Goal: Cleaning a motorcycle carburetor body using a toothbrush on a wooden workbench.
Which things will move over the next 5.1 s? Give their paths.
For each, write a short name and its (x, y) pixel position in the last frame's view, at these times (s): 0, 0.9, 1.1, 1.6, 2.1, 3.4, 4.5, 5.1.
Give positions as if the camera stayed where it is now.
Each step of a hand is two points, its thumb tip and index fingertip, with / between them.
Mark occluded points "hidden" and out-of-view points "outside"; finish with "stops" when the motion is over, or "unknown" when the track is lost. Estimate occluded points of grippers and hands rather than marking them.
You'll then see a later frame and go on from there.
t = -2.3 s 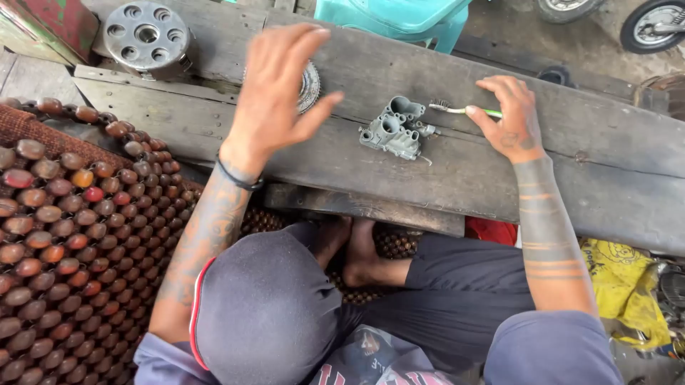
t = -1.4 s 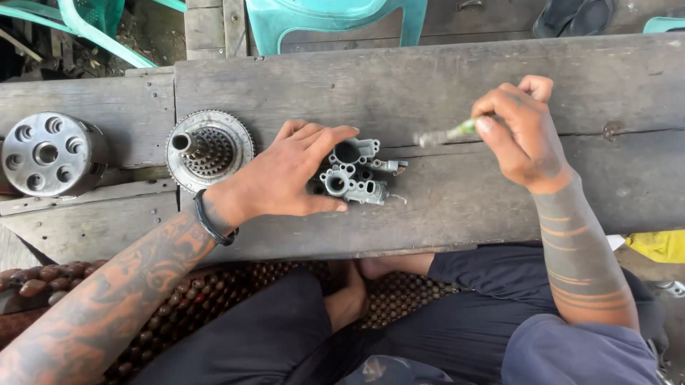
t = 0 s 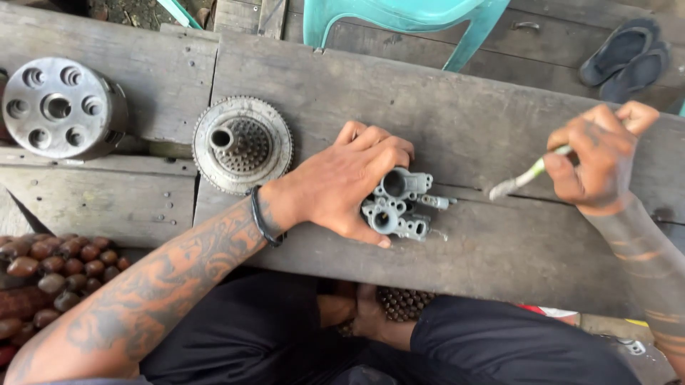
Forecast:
grey metal carburetor body: (401, 203) (414, 217) (418, 208) (428, 205) (434, 214) (423, 219) (419, 224) (419, 226)
green and white toothbrush: (550, 163) (592, 129) (602, 140) (519, 232) (551, 208) (500, 230) (508, 221) (503, 233)
left hand: (382, 243)/(403, 166) (395, 249)/(423, 182) (411, 251)/(420, 176) (414, 255)/(427, 165) (436, 246)/(436, 173) (428, 221)/(432, 157) (415, 215)/(435, 175) (413, 218)/(434, 177)
right hand: (548, 148)/(555, 156) (571, 134)/(584, 123) (577, 148)/(582, 137) (513, 251)/(508, 215) (545, 221)/(529, 192) (491, 229)/(457, 228) (503, 215)/(469, 213) (493, 229)/(455, 230)

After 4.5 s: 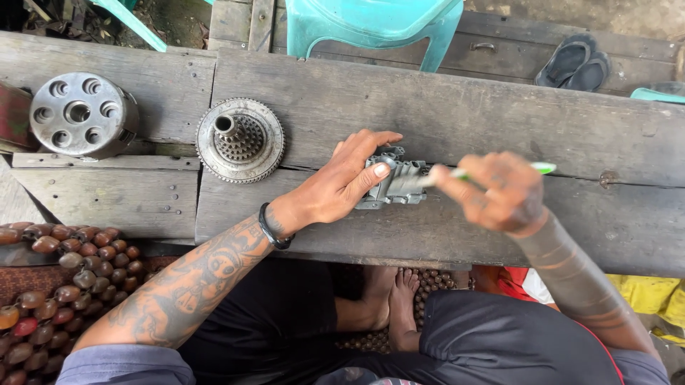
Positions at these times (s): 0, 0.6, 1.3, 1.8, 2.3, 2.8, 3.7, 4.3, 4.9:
green and white toothbrush: (467, 174) (463, 183) (478, 167) (477, 130) (487, 152) (521, 139) (489, 170) (487, 170) (501, 161)
right hand: (464, 171)/(434, 171) (455, 182)/(422, 184) (473, 173)/(437, 166) (460, 146)/(429, 147) (456, 165)/(437, 167) (488, 138)/(464, 138) (454, 174)/(436, 172) (453, 174)/(436, 173) (476, 167)/(449, 159)

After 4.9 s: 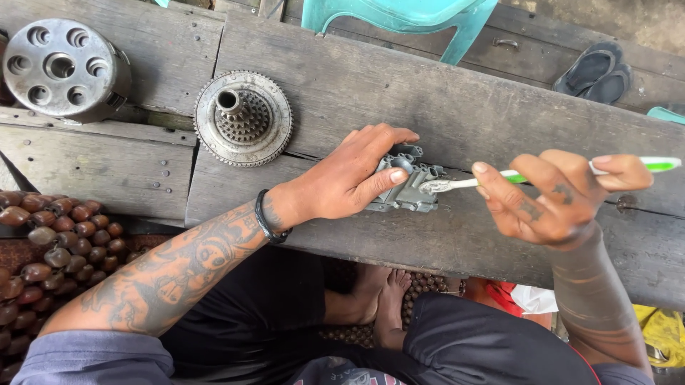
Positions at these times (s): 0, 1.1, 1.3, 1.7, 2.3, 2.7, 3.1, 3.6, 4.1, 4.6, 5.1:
grey metal carburetor body: (406, 180) (410, 177) (409, 176) (411, 177) (411, 179) (410, 180) (411, 180) (411, 181) (415, 183) (415, 190) (413, 193)
green and white toothbrush: (530, 175) (501, 169) (523, 155) (497, 171) (518, 159) (526, 165) (508, 173) (486, 178) (508, 180) (507, 182) (517, 177)
left hand: (400, 173)/(415, 138) (408, 168)/(411, 138) (408, 165)/(410, 136) (408, 168)/(412, 138) (407, 169)/(414, 140) (407, 171)/(415, 142) (409, 171)/(416, 142) (411, 174)/(416, 144) (411, 187)/(417, 144) (419, 226)/(423, 163) (415, 241)/(417, 161)
right hand: (500, 178)/(473, 166) (460, 173)/(448, 174) (485, 155)/(469, 160) (459, 175)/(451, 179) (474, 168)/(460, 171) (488, 173)/(478, 175) (470, 176)/(460, 177) (453, 187)/(445, 184) (486, 194)/(485, 189) (482, 200)/(486, 194) (491, 194)/(497, 190)

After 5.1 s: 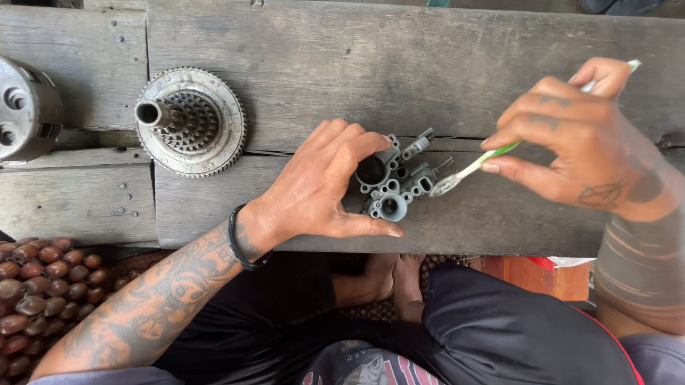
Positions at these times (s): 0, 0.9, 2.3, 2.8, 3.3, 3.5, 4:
green and white toothbrush: (519, 139) (479, 153) (500, 122) (497, 114) (472, 133) stops
left hand: (400, 234)/(388, 143) (394, 221)/(386, 146) (372, 213)/(390, 150) (367, 215)/(395, 149) (358, 213)/(397, 143) (355, 214)/(398, 138) (360, 211)/(400, 133)
right hand: (489, 165)/(496, 158) (459, 175)/(465, 170) (480, 139)/(488, 132) (473, 129)/(478, 132) (465, 151)/(460, 146) (460, 156)/(454, 155) (463, 149)/(457, 148)

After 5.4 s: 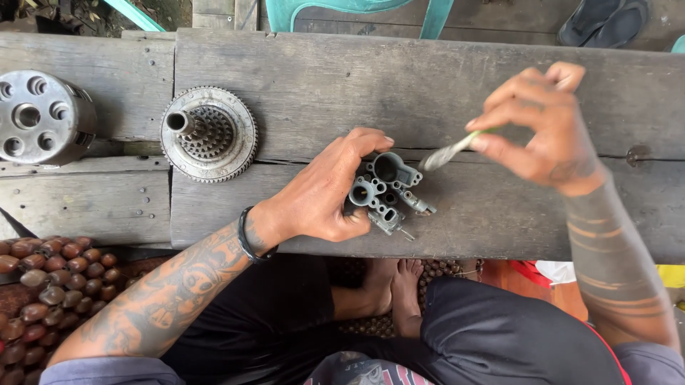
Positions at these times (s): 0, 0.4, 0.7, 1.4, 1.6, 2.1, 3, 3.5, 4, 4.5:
green and white toothbrush: (487, 126) (455, 157) (458, 156) (469, 150) (491, 128) (471, 135) (456, 154) (468, 152) (467, 166) (505, 169)
left hand: (361, 209)/(387, 143) (354, 207)/(389, 145) (360, 208)/(388, 144) (381, 232)/(379, 134) (379, 223)/(382, 137) (363, 224)/(393, 143) (352, 216)/(396, 135) (350, 214)/(400, 156) (373, 233)/(397, 158) (373, 243)/(396, 150)
right hand: (470, 143)/(472, 136) (432, 176)/(431, 173) (432, 170)/(431, 166) (445, 166)/(447, 164) (468, 138)/(472, 137) (445, 152)/(449, 151) (431, 173)/(430, 166) (443, 166)/(445, 165) (439, 178)/(440, 181) (461, 182)/(453, 172)

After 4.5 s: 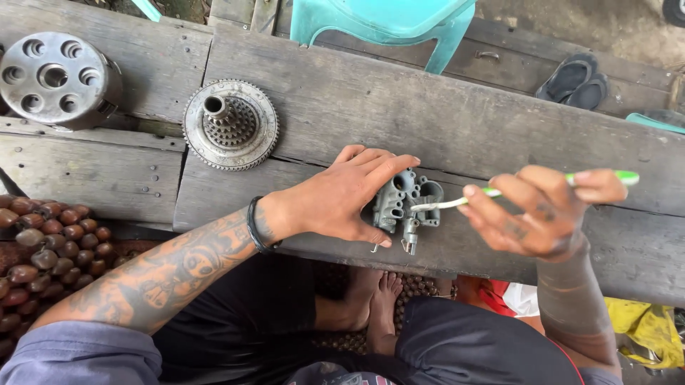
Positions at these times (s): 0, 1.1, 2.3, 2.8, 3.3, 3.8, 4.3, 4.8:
grey metal carburetor body: (406, 203) (412, 197) (417, 199) (419, 192) stops
green and white toothbrush: (508, 190) (516, 202) (520, 173) (514, 186) (539, 176) (505, 186) (503, 187) (512, 185)
left hand: (380, 247)/(415, 163) (396, 247)/(420, 154) (377, 226)/(418, 156) (378, 226)/(415, 181) (384, 221)/(415, 179) stops
right hand: (468, 199)/(463, 189) (468, 189)/(467, 187) (475, 173)/(482, 171) (483, 194)/(487, 185) (499, 178)/(510, 171) (476, 191)/(482, 185) (478, 196)/(482, 191) (485, 195)/(491, 189)

